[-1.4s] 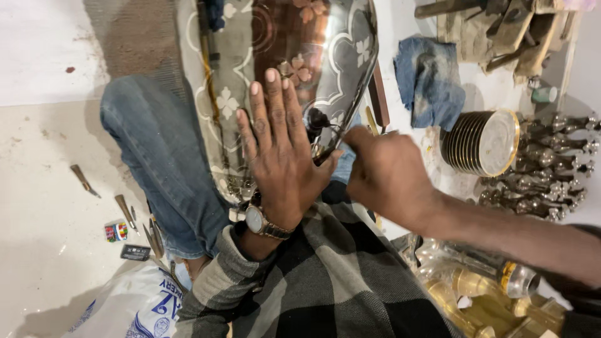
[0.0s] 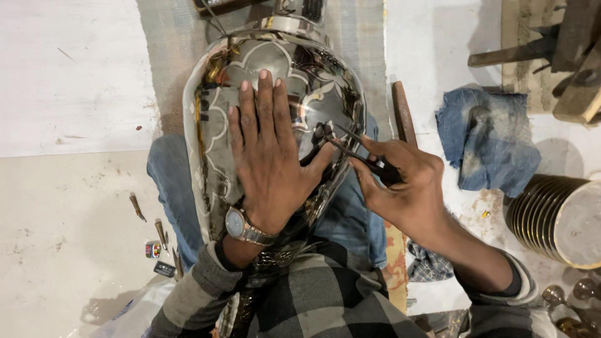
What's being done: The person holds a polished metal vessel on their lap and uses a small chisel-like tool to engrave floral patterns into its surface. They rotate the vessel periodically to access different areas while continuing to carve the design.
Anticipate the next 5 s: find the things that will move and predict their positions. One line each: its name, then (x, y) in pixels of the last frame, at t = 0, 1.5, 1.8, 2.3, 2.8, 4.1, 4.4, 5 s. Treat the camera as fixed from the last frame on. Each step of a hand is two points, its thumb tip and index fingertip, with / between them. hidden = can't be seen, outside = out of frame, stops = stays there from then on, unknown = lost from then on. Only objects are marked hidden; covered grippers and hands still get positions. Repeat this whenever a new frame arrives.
polished engraved metal vase: (274, 136) (261, 138) (261, 138) (260, 138) (259, 133) (272, 136) (276, 134) (268, 137)
dark metal divider compass tool: (368, 158) (370, 126) (375, 143) (356, 133) hidden (369, 157) (361, 167) (354, 211)
left hand: (332, 145)/(276, 82) (342, 166)/(283, 79) (344, 171)/(286, 83) (348, 170)/(288, 79) (345, 171)/(291, 86) (199, 34)/(225, 36) (208, 34)/(223, 30) (318, 177)/(264, 121)
right hand: (358, 166)/(367, 140) (372, 121)/(363, 106) (364, 151)/(371, 146) (371, 158)/(368, 138) (374, 160)/(371, 154) (355, 159)/(376, 146) (356, 169)/(375, 155) (336, 207)/(353, 198)

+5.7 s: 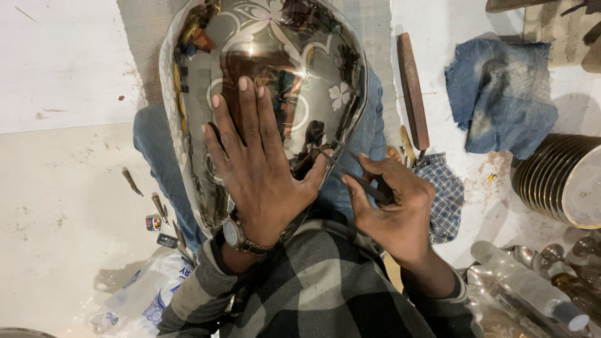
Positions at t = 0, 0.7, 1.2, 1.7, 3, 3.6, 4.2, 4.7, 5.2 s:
polished engraved metal vase: (265, 103) (256, 109) (250, 108) (248, 118) (246, 114) (253, 106) (254, 101) (249, 102) (248, 107)
dark metal divider compass tool: (366, 180) (337, 151) (357, 142) (350, 166) (350, 145) (380, 124) (377, 117) (351, 102) (336, 87)
left hand: (322, 151)/(259, 90) (338, 155)/(269, 92) (339, 168)/(272, 95) (336, 174)/(271, 99) (328, 171)/(260, 103) (329, 100)/(269, 26) (327, 100)/(268, 26) (335, 110)/(270, 24) (334, 127)/(274, 22)
right hand: (345, 179)/(361, 161) (354, 167)/(385, 150) (374, 146)/(377, 133) (353, 158)/(359, 185) (387, 146)/(369, 143) (362, 129)/(376, 100) (360, 122)/(372, 92) (370, 106)/(369, 101) (371, 96)/(391, 67)

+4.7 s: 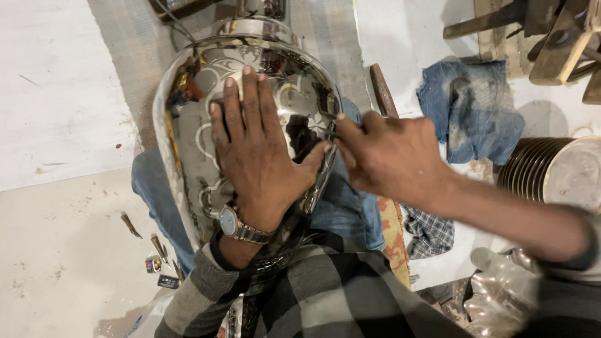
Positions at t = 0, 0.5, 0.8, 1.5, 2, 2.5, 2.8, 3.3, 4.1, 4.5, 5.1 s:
polished engraved metal vase: (246, 143) (245, 147) (241, 143) (239, 140) (240, 141) (240, 136) (241, 135) (259, 136) (256, 137) (250, 149) (250, 149)
dark metal divider compass tool: (336, 133) (321, 122) (366, 104) (338, 127) (346, 127) (337, 116) (332, 110) hidden hidden (345, 228) (341, 231)
left hand: (323, 141)/(259, 76) (324, 156)/(263, 74) (322, 157)/(263, 72) (325, 153)/(267, 73) (329, 154)/(274, 72) (324, 161)/(272, 78) (318, 158)/(268, 74) (180, 62)/(184, 45) (166, 57)/(175, 39) (302, 206)/(238, 161) (299, 203)/(233, 162)
right hand: (353, 135)/(352, 131) (353, 126)/(366, 101) (352, 120)/(355, 99) (342, 123)/(355, 149) (363, 145)/(343, 128) (351, 151)/(361, 147) (368, 107)/(379, 94) (334, 153)/(356, 138) (338, 171)/(359, 157) (332, 224)/(344, 211) (325, 231)/(338, 214)

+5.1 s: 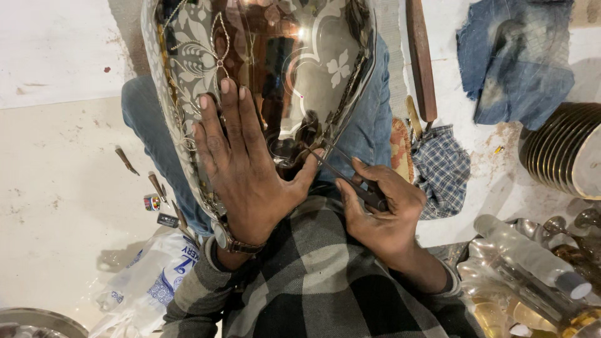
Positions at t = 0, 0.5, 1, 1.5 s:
polished engraved metal vase: (261, 80) (259, 81) (243, 85) (243, 82)
dark metal divider compass tool: (357, 184) (348, 183) (336, 148) (366, 150)
left hand: (312, 151)/(241, 92) (315, 150)/(243, 94) (324, 164)/(258, 89) (331, 163)/(261, 89)
right hand: (339, 183)/(355, 166) (340, 183)/(350, 167) (356, 176)/(385, 151) (357, 153)/(364, 136)

